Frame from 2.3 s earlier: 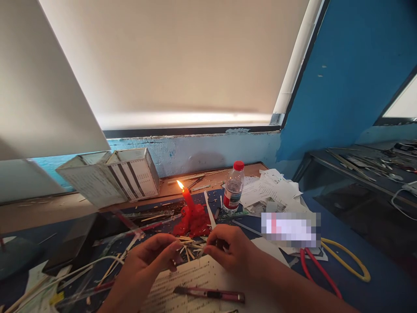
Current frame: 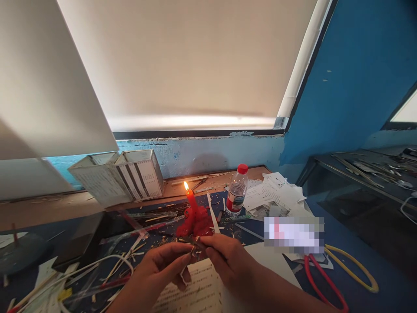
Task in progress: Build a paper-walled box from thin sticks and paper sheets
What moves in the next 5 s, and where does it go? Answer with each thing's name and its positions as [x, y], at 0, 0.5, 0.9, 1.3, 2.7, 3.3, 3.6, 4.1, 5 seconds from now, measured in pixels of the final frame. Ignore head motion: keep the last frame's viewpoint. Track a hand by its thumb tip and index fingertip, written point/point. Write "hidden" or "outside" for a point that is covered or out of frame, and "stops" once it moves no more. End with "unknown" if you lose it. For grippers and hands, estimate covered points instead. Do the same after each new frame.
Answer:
pink utility knife: [199, 246] [203, 245] [201, 251] [205, 245] [220, 239] [208, 250] [209, 245] [217, 242] [218, 240]
short thin wooden stick: [189, 257] [191, 254] [192, 249] [192, 247] [185, 246] [189, 255] [187, 256] [185, 253] [187, 255]
left hand: [193, 255]/[196, 253] [193, 257]/[198, 256] [192, 258]/[195, 266] [189, 258]/[193, 263] [182, 257]/[188, 257] [187, 265]/[196, 260] [185, 264]/[195, 256] [181, 263]/[191, 257] [183, 274]/[191, 273]
right hand: [209, 254]/[197, 247] [206, 252]/[194, 244] [208, 258]/[193, 249] [211, 252]/[197, 238] [223, 240]/[210, 225] [210, 257]/[195, 243] [215, 251]/[200, 235] [220, 243]/[206, 228] [225, 237]/[210, 221]

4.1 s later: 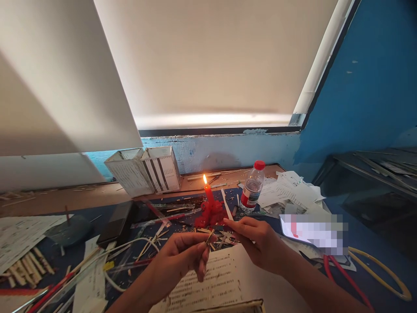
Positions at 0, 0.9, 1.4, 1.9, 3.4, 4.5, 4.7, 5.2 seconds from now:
pink utility knife: [237, 232] [238, 230] [227, 241] [256, 202] [231, 233] [228, 236] [229, 235] [237, 227]
short thin wooden stick: [208, 238] [211, 240] [211, 243] [208, 241] [208, 241] [216, 251] [217, 250] [208, 240]
left hand: [207, 247]/[214, 243] [209, 256]/[215, 256] [210, 251]/[212, 252] [206, 250]/[207, 250] [210, 247]/[209, 248] [218, 258]/[217, 260] [219, 262]/[218, 264] [213, 249]/[209, 251]
right hand: [239, 233]/[225, 218] [244, 228]/[230, 212] [234, 249]/[218, 233] [255, 213]/[246, 196] [235, 240]/[221, 224] [226, 244]/[225, 247] [228, 242]/[228, 246] [236, 231]/[236, 235]

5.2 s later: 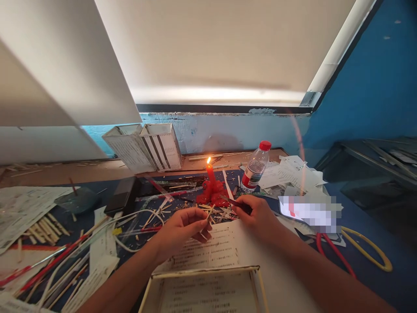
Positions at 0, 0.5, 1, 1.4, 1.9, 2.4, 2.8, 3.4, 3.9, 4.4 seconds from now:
pink utility knife: [237, 204] [238, 201] [231, 217] [239, 207] [238, 207] [243, 209] [246, 215] hidden hidden [280, 204]
short thin wooden stick: [209, 214] [208, 215] [213, 223] hidden hidden hidden hidden hidden hidden hidden
shallow stick-and-paper box: [205, 294] [205, 294] [205, 294] [205, 294] [207, 296] [206, 271] [207, 268] [205, 269] [207, 269] [207, 266]
left hand: [213, 222]/[210, 224] [212, 219]/[211, 222] [217, 228]/[218, 226] [197, 248]/[211, 230] [201, 253]/[211, 245] [200, 237]/[209, 230] [200, 236]/[209, 229] [201, 239]/[209, 228] [200, 241]/[210, 231] [134, 260]/[143, 234]
right hand: [236, 208]/[236, 212] [239, 207]/[231, 197] [226, 222]/[218, 212] [235, 211]/[231, 209] [236, 211]/[230, 206] [239, 209]/[233, 209] [254, 226]/[235, 224] [250, 240]/[231, 236] [254, 232]/[243, 231] [271, 200]/[272, 209]

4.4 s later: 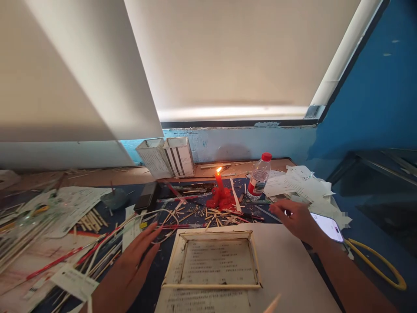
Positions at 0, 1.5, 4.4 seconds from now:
pink utility knife: [281, 210] hidden [247, 213]
shallow stick-and-paper box: [214, 260] [164, 216] [180, 216]
left hand: [157, 246]/[163, 228] [149, 225]/[140, 207] unknown
right hand: [272, 206]/[274, 214] [250, 219]/[243, 216] [249, 217]/[248, 229]

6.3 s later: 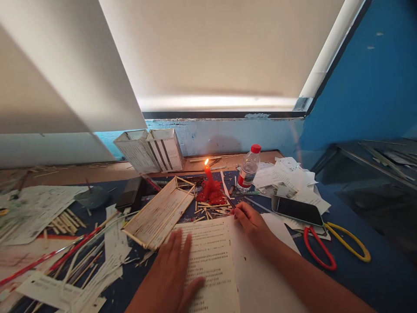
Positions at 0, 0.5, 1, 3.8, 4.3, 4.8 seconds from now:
pink utility knife: [235, 210] [234, 210] [236, 212] [237, 213] [241, 211] [244, 215]
left hand: [200, 276]/[190, 240] [207, 266]/[201, 233] [209, 308]/[196, 259] unknown
right hand: [236, 207]/[233, 216] [236, 208]/[233, 216] [238, 206]/[235, 215] [237, 205]/[234, 215] [239, 206]/[236, 201] [241, 209]/[236, 202]

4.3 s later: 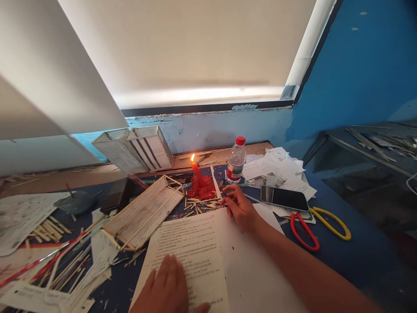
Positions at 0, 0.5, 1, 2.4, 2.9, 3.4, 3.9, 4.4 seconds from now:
pink utility knife: [227, 204] [230, 208] [237, 193] [225, 223] [226, 225] [225, 234] [227, 249] [233, 265]
left hand: [204, 296]/[183, 260] [221, 245]/[206, 218] [247, 291]/[250, 262] [219, 242]/[213, 217] [218, 243]/[213, 217] [216, 240]/[213, 216] stops
right hand: [225, 199]/[223, 195] [227, 202]/[223, 196] [229, 194]/[225, 198] [215, 219]/[215, 225] [215, 220]/[213, 226] [217, 228]/[215, 235] [215, 241]/[217, 250] [220, 252]/[219, 261]

